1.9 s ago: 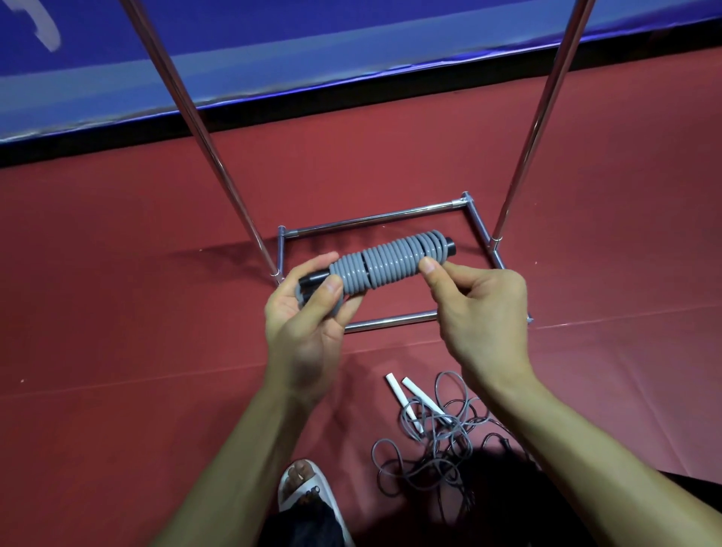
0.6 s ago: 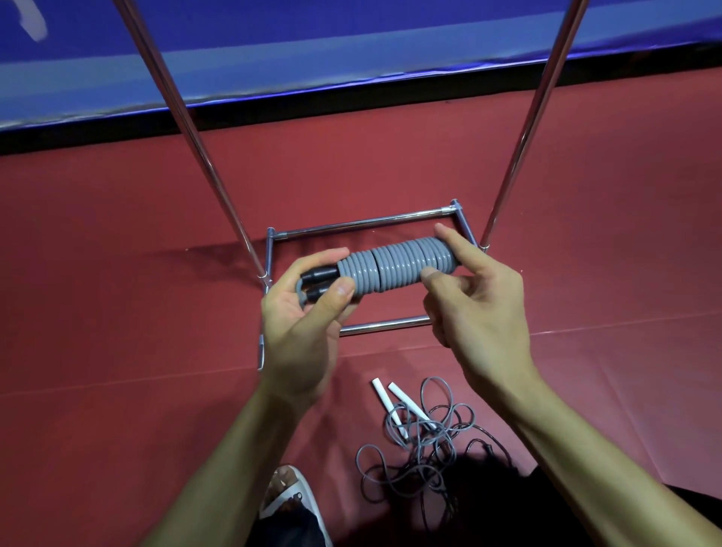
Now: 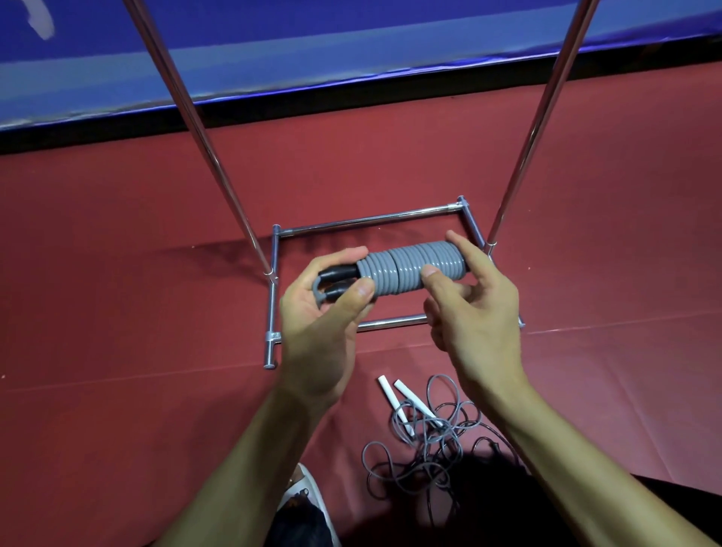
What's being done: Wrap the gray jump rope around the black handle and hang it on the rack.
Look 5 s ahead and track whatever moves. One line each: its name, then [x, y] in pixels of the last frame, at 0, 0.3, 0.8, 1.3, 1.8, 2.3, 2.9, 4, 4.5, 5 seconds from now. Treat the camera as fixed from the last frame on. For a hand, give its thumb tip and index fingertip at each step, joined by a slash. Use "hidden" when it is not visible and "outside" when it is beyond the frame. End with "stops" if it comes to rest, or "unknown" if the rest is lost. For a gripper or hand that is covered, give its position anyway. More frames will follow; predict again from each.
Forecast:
gray jump rope with black handles: [395, 270] [395, 268] [395, 273] [394, 275] [402, 302] [419, 328] [425, 346] [424, 342] [418, 337] [419, 354]
left hand: [369, 283]/[366, 254] [366, 280]/[366, 251] [372, 269]/[370, 255] [368, 264]/[365, 258] [400, 282]/[404, 284] [382, 276]/[379, 251] [383, 289]/[408, 282] [390, 287]/[392, 287] [388, 281]/[389, 276] [395, 286]/[384, 284]
right hand: [427, 266]/[443, 223] [423, 266]/[447, 222] [425, 275]/[435, 278] [404, 306]/[404, 313] [385, 338]/[393, 340] [381, 316]/[397, 328] [382, 313]/[395, 338] [383, 303]/[418, 334] [393, 275]/[389, 260] [390, 297]/[377, 273]

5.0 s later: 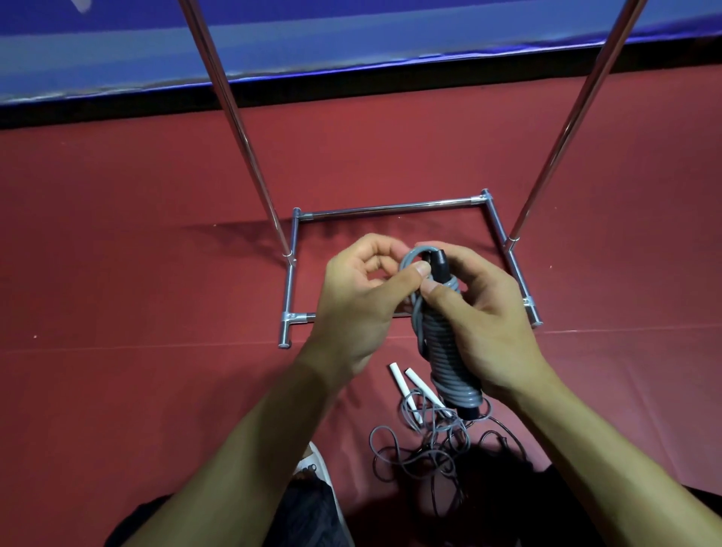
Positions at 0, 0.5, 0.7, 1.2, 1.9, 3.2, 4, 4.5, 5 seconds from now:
gray jump rope with black handles: [443, 336] [457, 338] [460, 341] [456, 341] [468, 350] [446, 358] [440, 329] [441, 311] [433, 304]
left hand: [423, 268]/[413, 265] [412, 266]/[421, 288] [412, 286]/[422, 304] [415, 314]/[403, 302] [449, 313]/[424, 315] [397, 285]/[397, 291] [418, 294]/[399, 310] [424, 263]/[408, 285] [416, 258]/[411, 258]
right hand: [418, 278]/[406, 253] [423, 284]/[421, 267] [415, 299]/[416, 283] [409, 304]/[406, 297] [417, 284]/[421, 315] [408, 293]/[428, 302] [414, 327]/[427, 330] [418, 301]/[415, 313] [387, 305]/[418, 297]

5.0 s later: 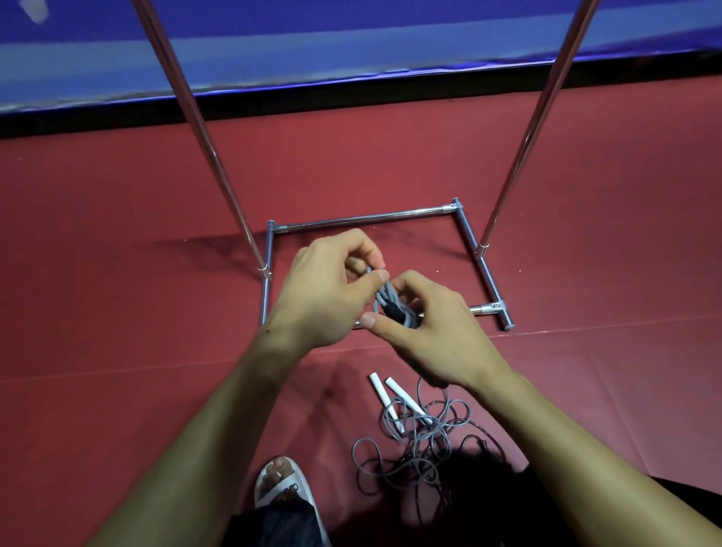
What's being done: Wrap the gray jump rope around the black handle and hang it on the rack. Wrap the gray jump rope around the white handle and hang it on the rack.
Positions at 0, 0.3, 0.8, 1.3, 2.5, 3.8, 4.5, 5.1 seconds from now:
gray jump rope with black handles: [404, 316] [403, 331] [456, 219] outside outside hidden hidden hidden
gray jump rope with white handles: [411, 425] [411, 425] [411, 425] [411, 425] [411, 425] [411, 425] [406, 420] [421, 334]
left hand: [385, 271]/[380, 271] [379, 238]/[375, 236] [458, 66]/[469, 37] outside outside [399, 416]/[392, 409] [391, 404]/[396, 395] [415, 317]/[404, 310]
right hand: [358, 318]/[389, 309] [362, 310]/[379, 263] [432, 193]/[470, 85] unknown

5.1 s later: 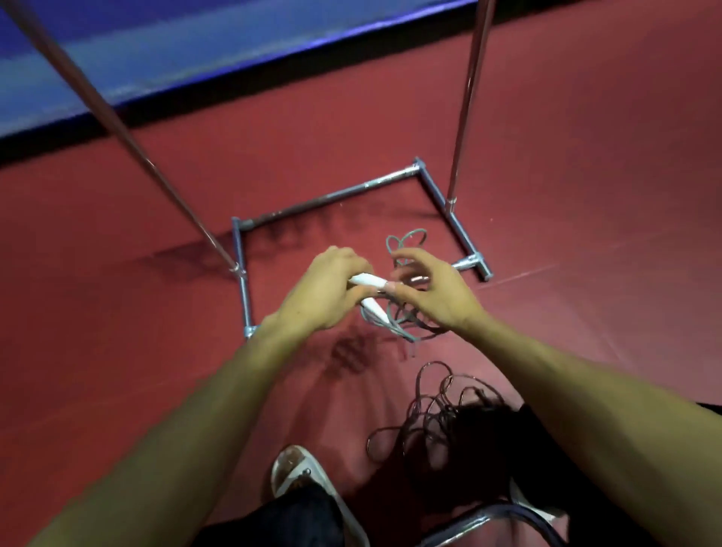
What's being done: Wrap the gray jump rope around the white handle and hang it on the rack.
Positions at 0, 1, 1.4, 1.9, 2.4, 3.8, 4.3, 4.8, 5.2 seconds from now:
gray jump rope with white handles: [391, 302] [394, 291] [406, 315] [417, 357] [400, 379] [346, 450] [380, 375] [343, 362] [367, 382]
left hand: [381, 286]/[372, 282] [400, 313]/[374, 283] [378, 280]/[399, 267] [357, 274]/[366, 303] [385, 211]/[392, 238] [305, 269]/[298, 230] [312, 55]/[328, 133] [173, 151]/[185, 232] [373, 252]/[379, 269]
right hand: [382, 288]/[389, 259] [385, 274]/[387, 264] [414, 232]/[417, 256] [420, 223]/[425, 247] [411, 146]/[405, 147] [405, 112]/[583, 50] [322, 165]/[324, 131] [376, 49]/[388, 111] [366, 76]/[367, 93]

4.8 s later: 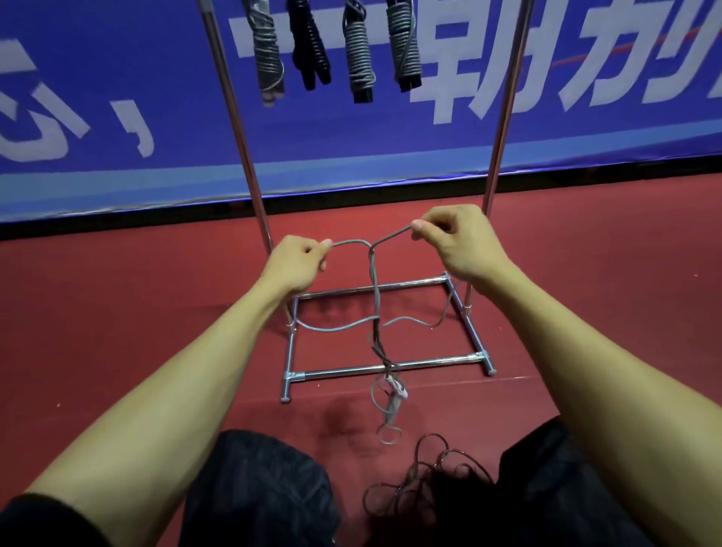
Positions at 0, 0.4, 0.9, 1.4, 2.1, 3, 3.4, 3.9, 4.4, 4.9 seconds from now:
gray jump rope with white handles: [378, 333] [387, 339] [391, 332] [376, 343] [412, 368] [388, 363] [397, 300] [436, 374] [399, 373] [403, 309]
left hand: [329, 239]/[324, 269] [399, 291]/[400, 298] [365, 195]/[371, 221] [370, 284]/[380, 267] [418, 318]/[420, 328] [383, 323]/[359, 330] [379, 267]/[365, 296] [384, 278]/[390, 258] [385, 299]/[394, 275] [325, 269]/[327, 276]
right hand: [410, 222]/[412, 239] [406, 229]/[405, 234] [386, 242]/[397, 262] [392, 244]/[390, 255] [416, 236]/[413, 245] [407, 244]/[401, 247] [416, 295]/[399, 266] [385, 255]/[390, 266] [398, 267]/[405, 274] [444, 255]/[452, 269]

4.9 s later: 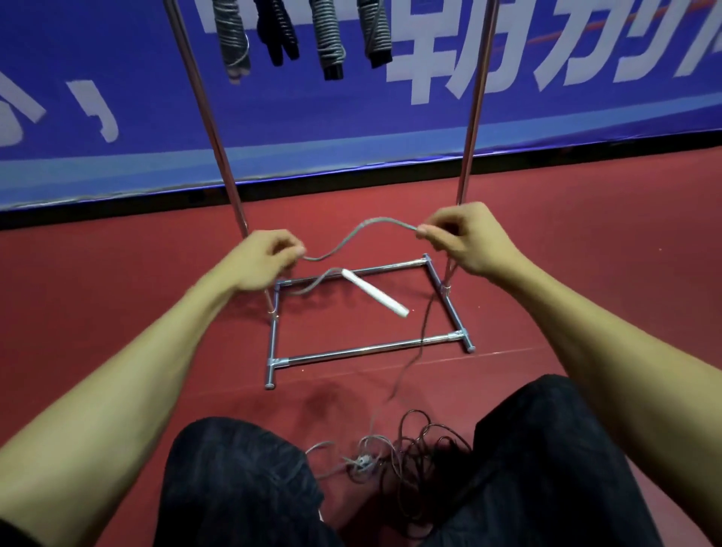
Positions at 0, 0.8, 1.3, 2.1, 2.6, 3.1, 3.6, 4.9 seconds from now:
gray jump rope with white handles: [378, 288] [371, 334] [396, 324] [375, 351] [379, 378] [391, 347] [415, 332] [401, 343]
left hand: [299, 251]/[301, 258] [363, 243]/[366, 222] [330, 217]/[333, 195] [372, 149]/[371, 171] [344, 112]/[351, 124] unknown
right hand: [416, 233]/[424, 246] [366, 192]/[368, 205] [404, 170]/[401, 185] [357, 144]/[357, 155] [379, 90]/[368, 109] [348, 93]/[350, 130] [379, 228]/[392, 245] [390, 307]/[402, 315]

